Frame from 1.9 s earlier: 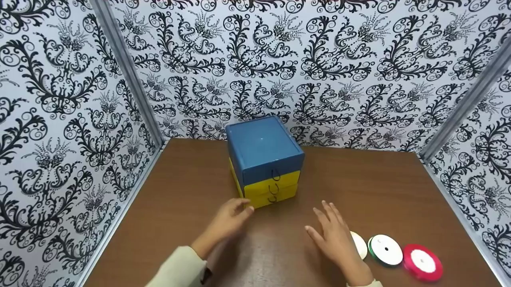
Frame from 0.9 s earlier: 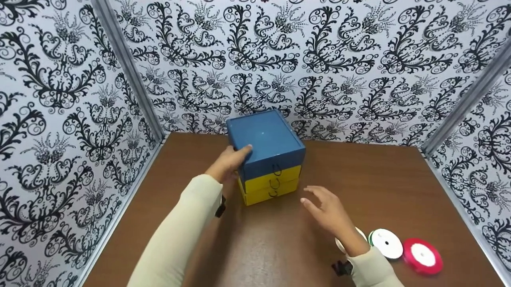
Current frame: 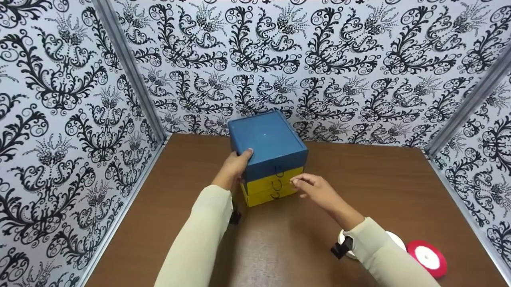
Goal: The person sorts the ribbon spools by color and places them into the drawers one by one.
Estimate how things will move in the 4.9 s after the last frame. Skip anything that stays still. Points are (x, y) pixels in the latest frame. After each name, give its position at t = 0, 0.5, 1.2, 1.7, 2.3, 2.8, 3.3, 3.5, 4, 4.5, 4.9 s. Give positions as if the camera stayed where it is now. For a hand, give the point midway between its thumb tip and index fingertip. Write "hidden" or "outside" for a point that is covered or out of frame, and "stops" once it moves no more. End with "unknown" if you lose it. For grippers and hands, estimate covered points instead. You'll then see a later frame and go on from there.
right hand: (293, 184) (286, 174) (277, 175) (273, 174) (270, 175) (270, 176) (271, 177) (271, 178) (275, 185) stops

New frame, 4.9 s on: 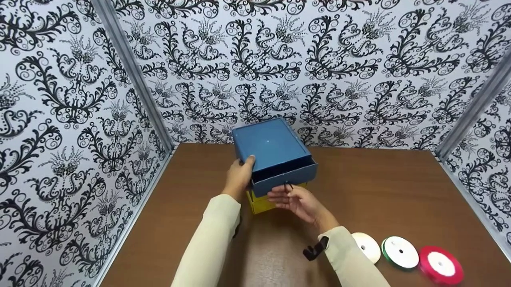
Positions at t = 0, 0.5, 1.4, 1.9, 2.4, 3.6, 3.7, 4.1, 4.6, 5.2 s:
blue plastic drawer: (284, 177) (286, 178) (288, 185) (291, 189) (291, 190) (296, 197) stops
right hand: (280, 194) (282, 199) (287, 212) (291, 218) (292, 222) (301, 238) (301, 239) (303, 241) (314, 237) (360, 230)

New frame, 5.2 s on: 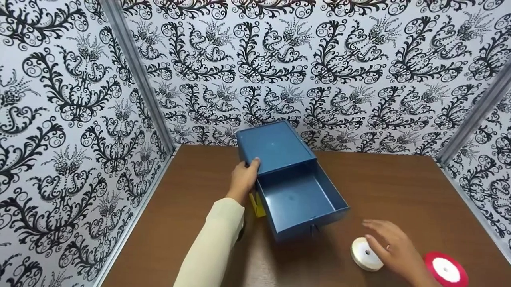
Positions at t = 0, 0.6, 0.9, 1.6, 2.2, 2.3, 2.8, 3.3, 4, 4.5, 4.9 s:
red ribbon spool: (446, 270) (446, 270) (446, 270) (442, 266) (442, 267) (442, 267) (439, 264) (434, 259) (414, 245) (404, 234) (397, 222)
right hand: (367, 234) (408, 239) (427, 247) (433, 262) (431, 265) (431, 266) (432, 261) (429, 257) (409, 244) (398, 233) (391, 222)

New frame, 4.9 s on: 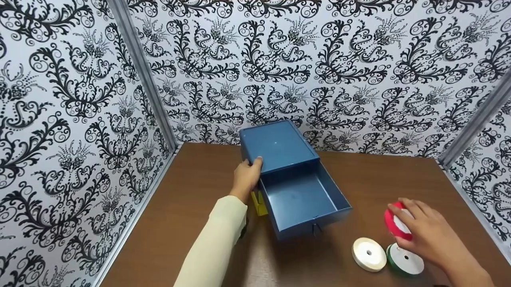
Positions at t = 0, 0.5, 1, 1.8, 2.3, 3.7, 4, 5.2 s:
red ribbon spool: (401, 222) (392, 206) (382, 189) (351, 178) (330, 179) (299, 188) stops
right hand: (394, 223) (387, 210) (375, 194) (343, 187) (324, 188) (294, 198) stops

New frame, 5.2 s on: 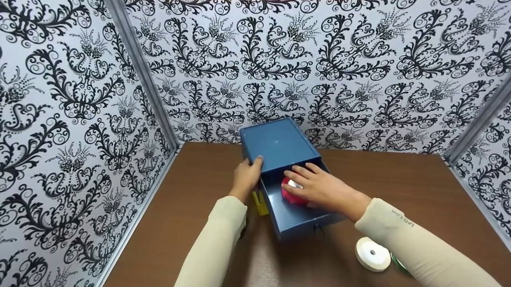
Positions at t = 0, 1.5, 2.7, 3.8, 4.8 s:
blue plastic drawer: (304, 202) (304, 202) (295, 197) (284, 180) (287, 174)
right hand: (295, 198) (315, 203) (295, 186) (282, 157) (278, 163)

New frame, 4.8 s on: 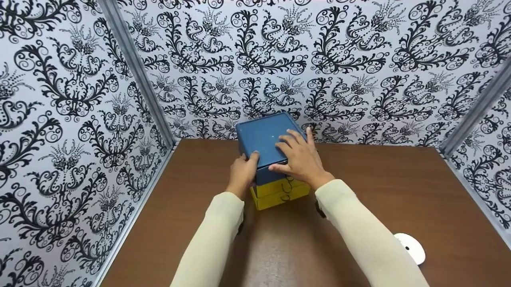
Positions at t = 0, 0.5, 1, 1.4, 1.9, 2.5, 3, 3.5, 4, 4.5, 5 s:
yellow plastic drawer: (283, 185) (283, 185) (283, 185) (283, 185) (283, 185) (286, 183) (286, 183) (287, 184) (288, 189) (291, 193) (295, 196)
right hand: (275, 157) (274, 156) (308, 167) (305, 182) (291, 189) (283, 195) (282, 194) (283, 198) (286, 204) (290, 213) (293, 221)

